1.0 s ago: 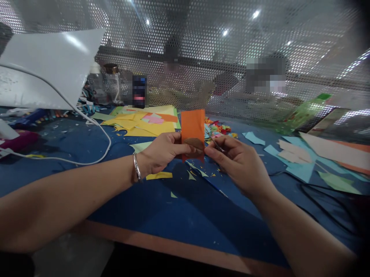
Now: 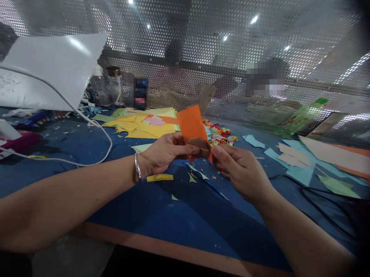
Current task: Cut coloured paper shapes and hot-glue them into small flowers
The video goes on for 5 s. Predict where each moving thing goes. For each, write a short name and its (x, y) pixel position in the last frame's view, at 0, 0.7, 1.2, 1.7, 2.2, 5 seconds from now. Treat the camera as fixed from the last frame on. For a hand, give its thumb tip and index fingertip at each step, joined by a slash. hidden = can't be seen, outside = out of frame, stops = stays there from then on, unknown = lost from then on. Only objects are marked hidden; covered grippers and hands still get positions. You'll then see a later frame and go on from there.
orange paper piece: (193, 128) (195, 127) (199, 126) (201, 127) (189, 125) (206, 129)
round brown cardboard template: (198, 147) (199, 147) (198, 146) (196, 148) (185, 142) (199, 152)
small dark thread snips: (212, 149) (212, 150) (211, 149) (210, 150) (204, 153) (205, 204)
left hand: (205, 152)/(201, 145) (203, 151)/(204, 144) (202, 149)/(202, 143) (202, 151)/(204, 144) (189, 145)/(191, 140) (208, 158)/(206, 145)
right hand: (211, 148)/(213, 165) (212, 148)/(217, 168) (212, 147)/(215, 166) (211, 147)/(215, 167) (206, 152)/(215, 169) (223, 157)/(224, 150)

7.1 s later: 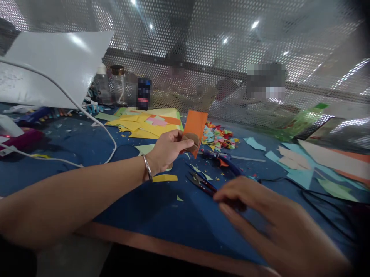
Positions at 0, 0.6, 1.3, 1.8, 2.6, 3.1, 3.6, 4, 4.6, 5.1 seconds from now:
orange paper piece: (195, 127) (191, 123) (198, 124) (203, 126) (217, 132) (223, 133) (225, 135) (225, 136) (229, 139) (231, 143)
round brown cardboard template: (190, 142) (187, 139) (194, 142) (197, 145) (205, 151) stops
small dark thread snips: hidden (214, 167) (216, 150) (222, 152) (225, 151) (223, 151) (225, 153) stops
left hand: (195, 141)/(192, 139) (193, 139)/(188, 138) (199, 142)/(193, 138) (205, 144)/(200, 141) (214, 154)/(205, 148) (210, 151)/(202, 149) (211, 152)/(200, 150) (211, 152)/(200, 151) (212, 154)/(204, 152) (212, 155)/(205, 152)

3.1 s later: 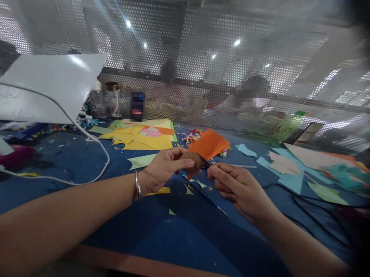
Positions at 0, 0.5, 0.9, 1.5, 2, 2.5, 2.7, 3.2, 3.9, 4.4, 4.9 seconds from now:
orange paper piece: (208, 146) (210, 148) (209, 149) (214, 152) (215, 156) (216, 156) (217, 159) (218, 163) (219, 159) stops
left hand: (197, 163)/(190, 162) (198, 164)/(188, 163) (198, 165)/(188, 164) (199, 167)/(192, 165) stops
right hand: (210, 167)/(211, 181) (210, 168)/(214, 183) (210, 168)/(215, 183) (210, 169)/(216, 184) (210, 170)/(215, 186) (209, 171)/(217, 187) (209, 172)/(217, 188) (208, 172)/(213, 187) (210, 171)/(213, 186) stops

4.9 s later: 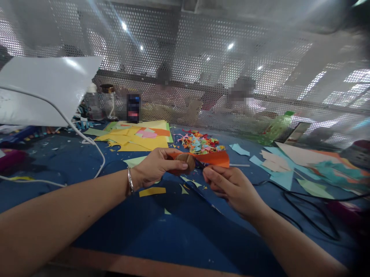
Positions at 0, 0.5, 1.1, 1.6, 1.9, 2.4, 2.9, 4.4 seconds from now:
orange paper piece: (213, 158) (214, 161) (199, 164) (198, 166) (196, 170) hidden hidden hidden
round brown cardboard template: (185, 163) (185, 163) (184, 163) (184, 164) (184, 165) (184, 166) (185, 167) (190, 169)
left hand: (192, 167)/(191, 163) (193, 166)/(191, 164) (191, 167)/(191, 165) (190, 168)/(190, 166) (191, 169)/(193, 166) (189, 171)/(192, 165) (193, 173)/(192, 170) (202, 175)/(197, 169)
right hand: (204, 169)/(209, 184) (204, 168)/(209, 184) (202, 169)/(209, 185) (202, 169)/(209, 184) (202, 170)/(209, 186) (201, 171)/(208, 186) (203, 166)/(207, 181) (198, 169)/(202, 177)

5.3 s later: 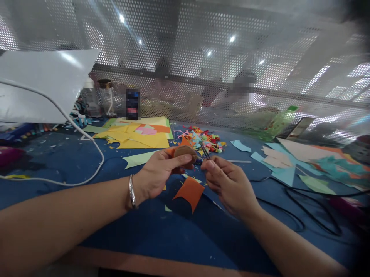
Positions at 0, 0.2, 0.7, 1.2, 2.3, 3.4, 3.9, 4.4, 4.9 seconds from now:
round brown cardboard template: (185, 156) (186, 157) (189, 162) (188, 162) (186, 161) (188, 172) (191, 173) (190, 162) (188, 159)
small dark thread snips: (206, 153) (201, 159) (203, 162) (203, 161) (202, 162) (201, 160) (198, 161) (203, 158) (203, 161)
left hand: (198, 158)/(196, 154) (198, 159)/(196, 158) (203, 167)/(198, 167) (201, 169)/(197, 166) (195, 168)/(193, 164) (193, 182)/(194, 179) (198, 182)/(195, 177) (198, 166)/(194, 165) (197, 163)/(195, 159)
right hand: (204, 160)/(206, 172) (203, 162)/(202, 176) (204, 164)/(206, 180) (203, 165)/(209, 182) (203, 166)/(209, 181) (200, 163)/(204, 174) (193, 170)/(197, 174) (201, 162)/(203, 171) (203, 166)/(204, 178)

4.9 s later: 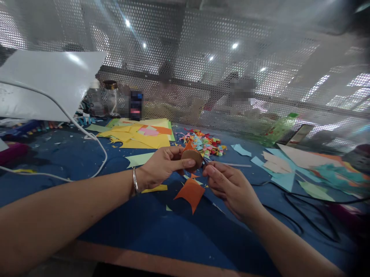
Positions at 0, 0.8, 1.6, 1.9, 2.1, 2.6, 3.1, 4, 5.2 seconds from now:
left hand: (200, 163)/(198, 160) (200, 163)/(196, 161) (197, 166)/(195, 164) (197, 166)/(196, 164) (197, 165)/(196, 164) (196, 166)/(196, 166) (195, 169)/(196, 168) (194, 168)/(198, 162) (196, 169)/(193, 165)
right hand: (206, 166)/(207, 179) (208, 167)/(210, 182) (207, 168)/(212, 182) stops

